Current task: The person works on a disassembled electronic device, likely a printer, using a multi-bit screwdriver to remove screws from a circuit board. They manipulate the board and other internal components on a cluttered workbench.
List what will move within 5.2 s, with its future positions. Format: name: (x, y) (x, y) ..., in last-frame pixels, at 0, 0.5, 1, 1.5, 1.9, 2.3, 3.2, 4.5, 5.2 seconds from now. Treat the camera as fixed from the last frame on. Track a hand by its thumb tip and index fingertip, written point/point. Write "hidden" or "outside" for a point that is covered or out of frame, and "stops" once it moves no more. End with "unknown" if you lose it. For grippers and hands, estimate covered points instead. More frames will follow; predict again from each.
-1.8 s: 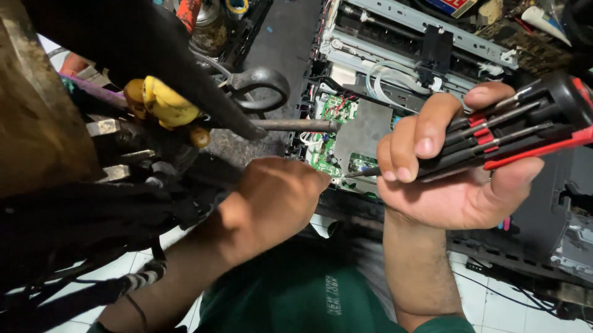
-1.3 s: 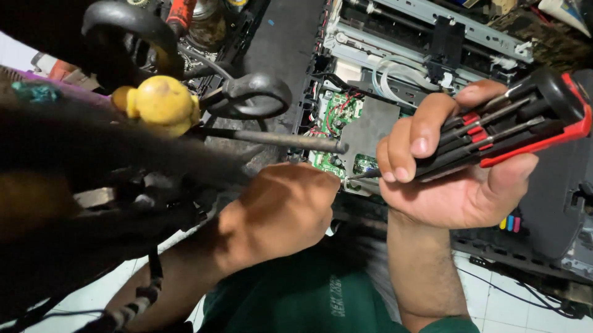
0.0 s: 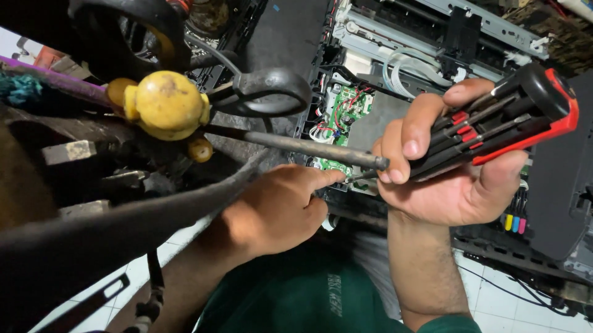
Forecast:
black and red multi-bit screwdriver: (476, 131) (458, 136) (452, 172) (455, 202) (443, 202) (432, 188) (441, 190) (442, 189) (445, 185)
left hand: (318, 199)/(340, 175) (319, 199)/(341, 174) (324, 197)/(345, 171) (400, 216)/(416, 169) (392, 209)/(389, 182) (385, 200)/(392, 190) (416, 224)/(405, 167) (409, 218)/(421, 158) (425, 228)/(429, 156)
right hand: (516, 157)/(451, 104) (485, 170)/(426, 118) (451, 215)/(424, 151) (395, 215)/(452, 171) (434, 254)/(529, 123) (427, 215)/(442, 148) (420, 216)/(472, 133) (407, 202)/(476, 158) (411, 201)/(463, 163)

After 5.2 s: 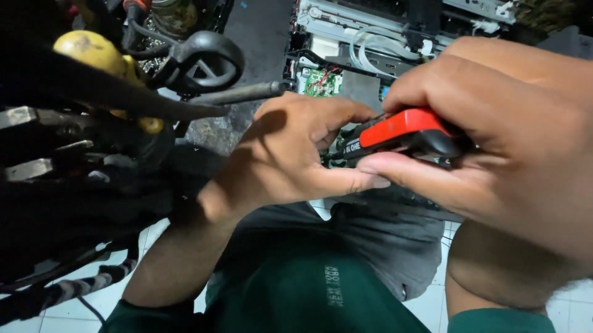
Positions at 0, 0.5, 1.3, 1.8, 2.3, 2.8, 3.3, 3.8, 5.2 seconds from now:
black and red multi-bit screwdriver: (397, 136) (387, 126) (429, 92) (527, 60) (587, 86) outside (573, 82) (533, 96) (392, 93)
small silver screw: hidden hidden (325, 156) (389, 108) (337, 108) (350, 131) (345, 137) hidden hidden
left hand: (382, 179)/(384, 113) (375, 162)/(388, 124) (261, 87)/(280, 89) (298, 92)/(304, 75) (326, 104)/(336, 105) (346, 135)/(366, 119) (352, 142)/(347, 129) (354, 140)/(343, 142) (257, 137)/(291, 99)
right hand: (368, 156)/(407, 111) (359, 144)/(398, 106) (383, 107)/(402, 72) (548, 69)/(576, 26) outside/(582, 42) outside outside/(517, 56) (524, 139)/(444, 91) (370, 126)/(338, 97)

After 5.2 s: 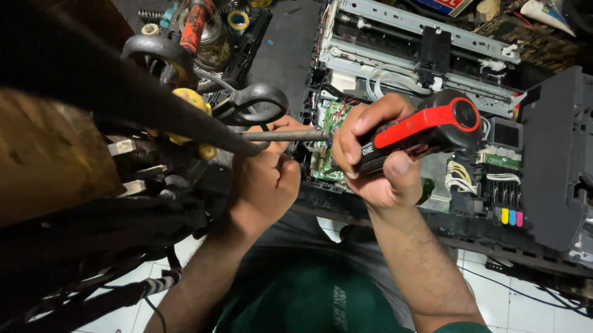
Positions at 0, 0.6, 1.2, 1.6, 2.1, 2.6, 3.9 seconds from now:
black and red multi-bit screwdriver: (410, 132) (393, 153) (398, 186) (420, 193) (433, 138) (393, 141) (368, 151)
left hand: (282, 162)/(314, 129) (289, 163)/(316, 134) (367, 188)/(377, 166) (387, 198)/(387, 130) (345, 172)/(354, 166) (339, 177)/(331, 166) (334, 176)/(329, 172)
right hand: (391, 160)/(361, 132) (361, 183)/(341, 146) (341, 196)/(379, 132) (364, 220)/(394, 157) (418, 112)/(437, 77) (346, 120)/(379, 99) (368, 177)/(356, 113)

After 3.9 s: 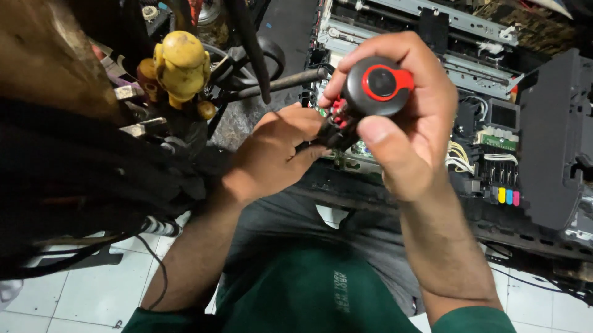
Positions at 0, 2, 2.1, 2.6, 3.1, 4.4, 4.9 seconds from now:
black and red multi-bit screwdriver: (363, 100) (395, 90) (400, 87) (388, 101) (388, 104) (396, 99) (398, 104)
left hand: (332, 148)/(327, 144) (387, 152)/(388, 106) (375, 141)/(365, 124) (371, 140)/(382, 127) (377, 139)/(374, 129) (381, 155)/(376, 119) (370, 151)/(375, 113)
right hand: (362, 120)/(352, 66) (342, 94)/(396, 52) (340, 105)/(404, 54) (372, 149)/(363, 83) (354, 130)/(402, 48) (348, 116)/(394, 45) (362, 116)/(410, 49)

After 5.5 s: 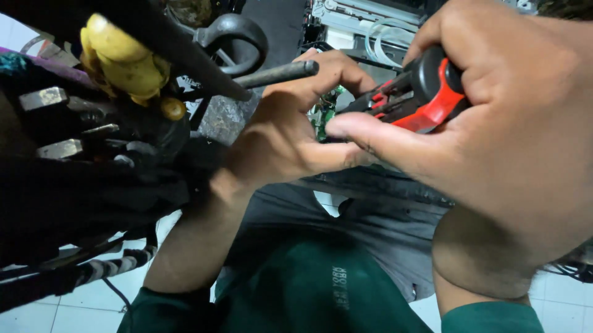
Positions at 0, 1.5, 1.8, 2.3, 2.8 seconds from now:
black and red multi-bit screwdriver: (403, 100) (399, 102) (382, 106) (382, 113) (400, 94)
left hand: (365, 145)/(370, 91) (370, 164)/(385, 98) (355, 151)/(377, 101) (361, 156)/(384, 99) (362, 147)/(375, 93)
right hand: (369, 119)/(434, 40) (371, 118)/(441, 52) (378, 126)/(451, 62) (360, 130)/(433, 73) (342, 117)/(416, 55)

